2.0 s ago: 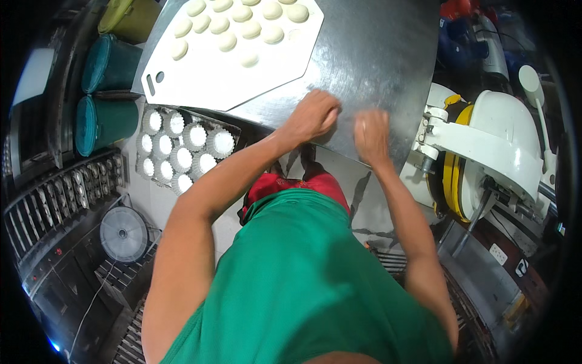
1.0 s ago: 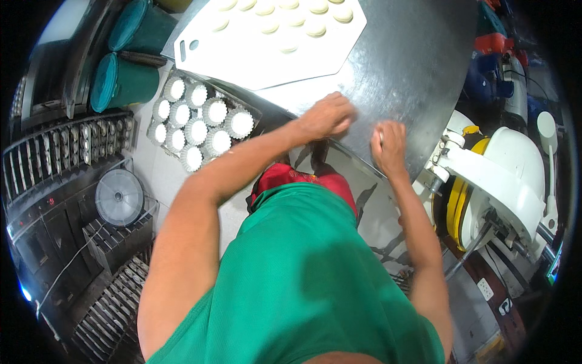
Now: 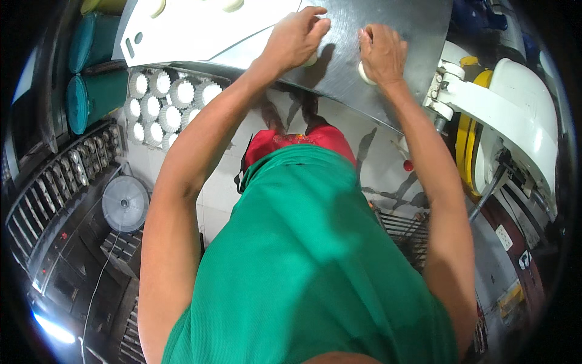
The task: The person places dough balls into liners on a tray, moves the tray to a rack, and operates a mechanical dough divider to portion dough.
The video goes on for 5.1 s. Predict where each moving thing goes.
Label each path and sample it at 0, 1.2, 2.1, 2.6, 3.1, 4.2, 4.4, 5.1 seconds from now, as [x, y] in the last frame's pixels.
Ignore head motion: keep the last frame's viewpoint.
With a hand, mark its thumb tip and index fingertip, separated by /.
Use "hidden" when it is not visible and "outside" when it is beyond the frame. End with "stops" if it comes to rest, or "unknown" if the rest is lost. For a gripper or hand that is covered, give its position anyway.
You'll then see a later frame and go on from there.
dough ball: [309, 59] [278, 48] [187, 118] [214, 125] [215, 131] stops
dough ball: [366, 73] [343, 21] [216, 107] [220, 97] stops
dough ball: hidden hidden [231, 93] [214, 87] [201, 82] [189, 94] stops
left hand: [330, 26]/[322, 9] [293, 49]/[289, 39] [193, 116]/[188, 114] [226, 125]/[218, 121] [207, 116]/[207, 117] [172, 10]/[157, 11] [176, 1]/[163, 2] outside
right hand: [358, 34]/[366, 32] [327, 8]/[325, 8] [226, 102]/[220, 90] [225, 93]/[219, 86] [196, 90]/[195, 79] outside outside outside

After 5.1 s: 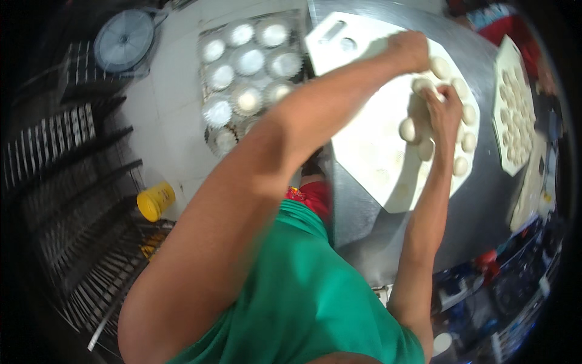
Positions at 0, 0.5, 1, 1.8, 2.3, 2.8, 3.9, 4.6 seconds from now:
dough ball: hidden [269, 53] [257, 57] stops
dough ball: [423, 87] [284, 78] [289, 63] [274, 64] stops
dough ball: hidden [310, 86] [298, 59] [286, 33] [283, 32] stops
dough ball: hidden hidden hidden hidden [436, 60] [438, 66] [373, 95] [236, 143]
dough ball: hidden hidden hidden hidden [451, 74] [452, 81] [457, 109] [219, 112]
dough ball: hidden hidden hidden hidden [459, 95] hidden [472, 130] hidden
left hand: [418, 62]/[414, 54] [268, 57]/[266, 45] [262, 60]/[258, 46] [256, 28]/[259, 18] [326, 17]/[328, 7] [434, 73]/[429, 56] [376, 108]/[377, 87] [239, 148]/[234, 134]
right hand: [427, 89]/[437, 92] [296, 82]/[309, 73] [296, 62]/[306, 55] [289, 34]/[292, 22] [361, 82]/[366, 72] [449, 81]/[456, 78] [466, 111]/[473, 103] [230, 109]/[231, 98]

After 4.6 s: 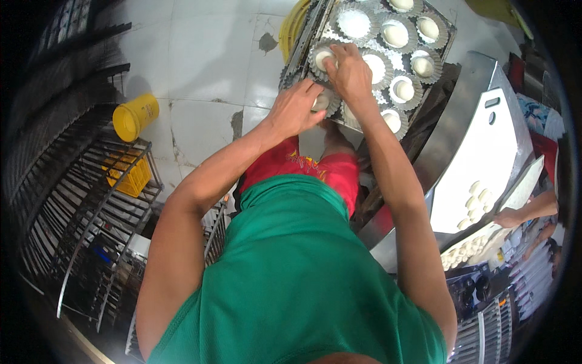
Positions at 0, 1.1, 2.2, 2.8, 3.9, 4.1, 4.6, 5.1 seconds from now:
metal baking tray with fluted tins: [377, 59] [377, 59] [366, 56] [348, 36] [139, 3] outside outside [107, 1]
dough ball: [318, 102] [98, 15] stops
dough ball: [324, 60] [339, 20] stops
left hand: [320, 109]/[321, 91] [306, 64]/[305, 48] [295, 54]/[299, 55] [276, 71]/[277, 63] [134, 42]/[138, 39] [128, 32]/[133, 29] [120, 23]/[124, 22] [116, 16]/[117, 14]
right hand: [329, 60]/[333, 48] outside [422, 120]/[401, 115] [433, 113]/[411, 101] outside outside outside outside

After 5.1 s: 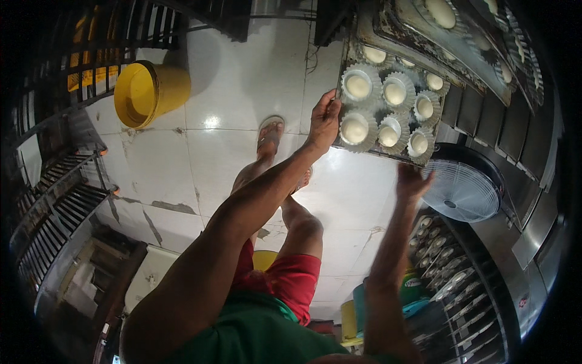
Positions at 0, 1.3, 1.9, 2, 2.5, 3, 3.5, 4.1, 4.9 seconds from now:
metal baking tray with fluted tins: [389, 96] [404, 88] [405, 78] [408, 82] [423, 94] [432, 101] [427, 84] hidden hidden
left hand: [339, 101]/[342, 91] [351, 107]/[353, 102] [328, 140]/[330, 134] [328, 147]/[328, 139] [344, 136]/[340, 127] [357, 141]/[352, 133] [357, 142]/[353, 132] [357, 144]/[353, 133] [230, 216]/[242, 212]
right hand: [435, 171]/[419, 154] [412, 133]/[415, 125] [404, 116]/[407, 112] [406, 121]/[411, 116] [412, 138]/[417, 138] [418, 148]/[421, 148] [418, 119]/[419, 115] [430, 42]/[422, 36] [324, 299]/[322, 293]

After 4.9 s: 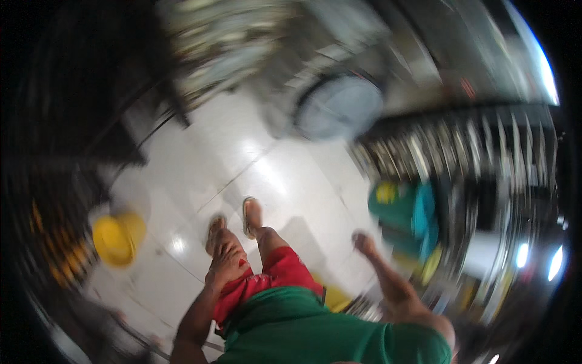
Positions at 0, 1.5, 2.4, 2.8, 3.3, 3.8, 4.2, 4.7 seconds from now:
dough ball: hidden [385, 331] [383, 323] [375, 321] [362, 318] [334, 303] stops
dough ball: hidden [382, 346] [378, 341] [375, 333] [373, 327] [342, 303] stops
dough ball: hidden [383, 325] [383, 325] hidden hidden hidden hidden [348, 288]
dough ball: hidden [378, 334] [378, 334] [376, 332] [373, 329] [367, 318] [361, 309] [353, 296]
left hand: [242, 261]/[244, 252] [368, 330]/[369, 323] [383, 322]/[381, 318] [379, 326]/[379, 323] [355, 318]/[357, 312] [329, 302]/[332, 296] [342, 300]/[344, 293] [343, 287]/[344, 279]
right hand: [353, 236]/[348, 235] [337, 355]/[335, 353] [377, 337]/[373, 335] [372, 332]/[372, 332] [368, 326]/[371, 323] [339, 302]/[341, 297] [350, 296]/[351, 291] [350, 295]/[351, 288]

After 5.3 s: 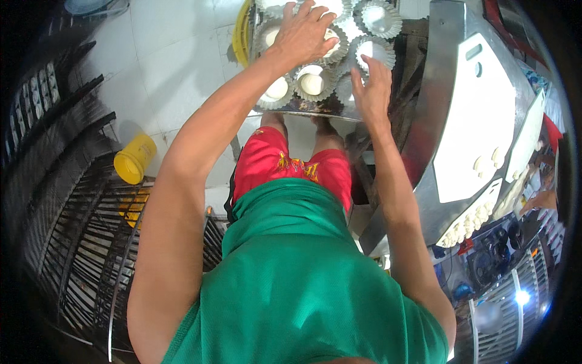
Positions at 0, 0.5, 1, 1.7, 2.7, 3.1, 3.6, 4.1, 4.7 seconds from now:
dough ball: [479, 164] [479, 164] [479, 164] [483, 147] [323, 28] [299, 3] [289, 8] stops
dough ball: [483, 174] [483, 174] [483, 174] [487, 173] [424, 94] [335, 8] stops
dough ball: [497, 154] [497, 154] [497, 154] [497, 154] hidden hidden outside outside hidden
dough ball: [499, 162] [499, 162] [499, 162] [499, 162] [438, 111] [403, 38] outside outside hidden
left hand: [334, 38]/[334, 13] [359, 31]/[361, 19] [439, 60]/[450, 53] [485, 155]/[483, 144] [332, 33]/[325, 15] [299, 7]/outside outside outside [450, 117]/[462, 112]
right hand: [354, 72]/[362, 56] [347, 75]/[349, 62] [439, 150]/[446, 140] [493, 171]/[489, 164] [424, 100]/[435, 87] [337, 9]/[345, 2] outside [358, 3]/outside [483, 169]/[490, 178]

